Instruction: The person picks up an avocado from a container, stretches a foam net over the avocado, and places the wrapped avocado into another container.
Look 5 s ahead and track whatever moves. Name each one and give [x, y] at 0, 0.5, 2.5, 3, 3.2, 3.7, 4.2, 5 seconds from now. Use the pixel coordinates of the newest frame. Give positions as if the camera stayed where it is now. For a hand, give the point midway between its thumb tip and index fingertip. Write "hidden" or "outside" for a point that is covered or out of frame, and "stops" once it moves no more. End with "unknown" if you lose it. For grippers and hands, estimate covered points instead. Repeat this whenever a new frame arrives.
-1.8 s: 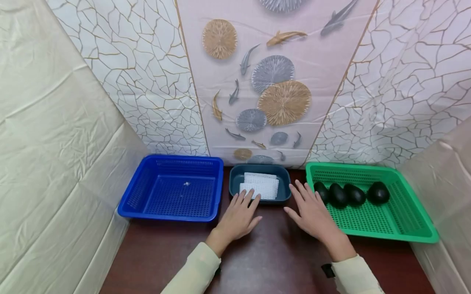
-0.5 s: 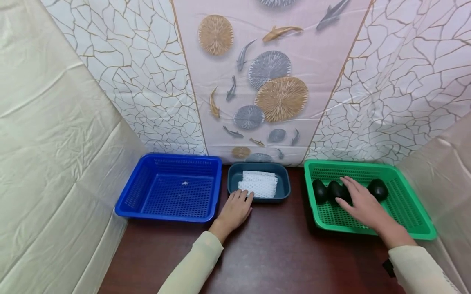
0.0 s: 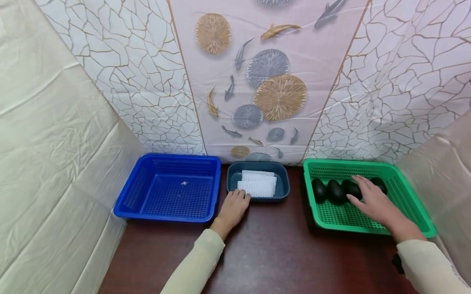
dark green avocado: [378, 185] [378, 185] hidden hidden hidden [368, 180] [365, 180] [345, 186]
right hand: [352, 184] [369, 181] unknown

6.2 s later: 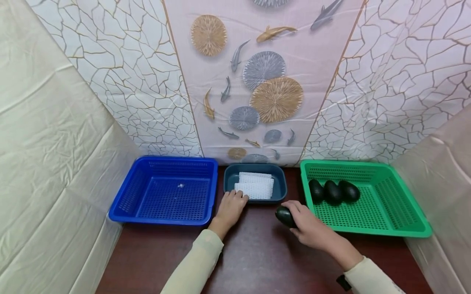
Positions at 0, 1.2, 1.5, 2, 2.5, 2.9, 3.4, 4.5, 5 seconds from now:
dark green avocado: [286, 216] [279, 226] stops
left hand: [248, 199] [248, 199] [248, 198] [248, 199] [248, 199] [249, 197] [253, 185] stops
right hand: [289, 214] [286, 222] [283, 223] [280, 222] [281, 219] [280, 212] [276, 195] [278, 185] [279, 186]

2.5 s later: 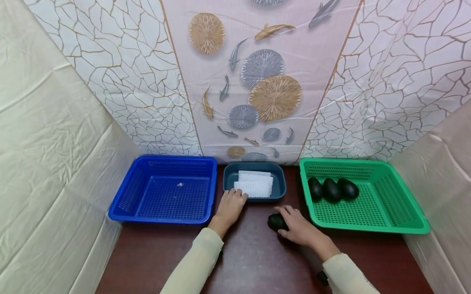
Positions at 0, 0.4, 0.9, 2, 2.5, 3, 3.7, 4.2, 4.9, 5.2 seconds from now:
white foam net sleeve: [255, 183] [255, 183] [255, 183] [257, 185] [257, 184] [257, 182] [261, 187] [263, 190] [268, 190] [266, 195]
left hand: [247, 197] [248, 195] [253, 184] [250, 182] [250, 184] [251, 181] [255, 185] [258, 185] [269, 185] [270, 185]
right hand: [281, 217] [279, 210] [276, 193] [277, 184] [278, 184] [279, 184] [280, 185] [277, 187] stops

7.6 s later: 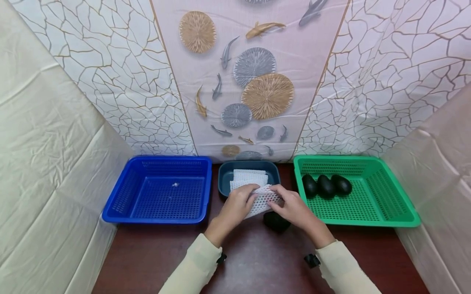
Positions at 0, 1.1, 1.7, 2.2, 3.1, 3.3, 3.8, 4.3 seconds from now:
white foam net sleeve: [262, 201] [259, 203] [261, 201] [259, 197] [252, 196] stops
left hand: [263, 190] [258, 189] [270, 198] [264, 197] [255, 195] stops
right hand: [271, 196] [275, 202] [274, 202] [280, 199] [280, 215] [280, 216] [281, 217] [282, 210]

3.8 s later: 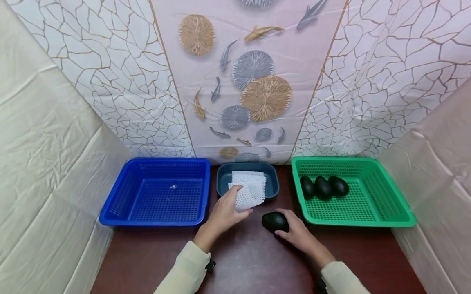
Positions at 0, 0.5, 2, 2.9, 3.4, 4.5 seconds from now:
dark green avocado: [276, 222] [278, 215] [271, 198] [266, 205] [264, 208] [263, 208]
white foam net sleeve: [249, 197] [250, 196] [254, 199] [258, 205] [260, 209] [265, 208]
left hand: [252, 198] [252, 197] [255, 198] [262, 203] [266, 206] [265, 206]
right hand: [279, 219] [281, 212] [274, 198] [273, 204] stops

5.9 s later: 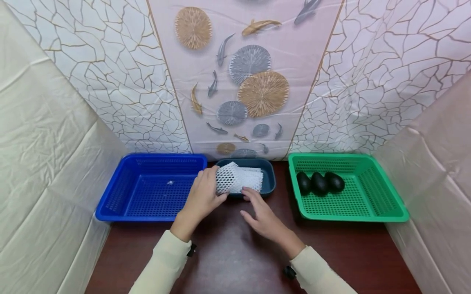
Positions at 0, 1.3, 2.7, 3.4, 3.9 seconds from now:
dark green avocado: [224, 180] [160, 164] [147, 175] [143, 180] [144, 181]
white foam net sleeve: [227, 179] [162, 163] [148, 174] [144, 179] [144, 181]
left hand: [227, 179] [165, 166] [150, 179] [146, 180] [148, 175]
right hand: [245, 200] [204, 219] stops

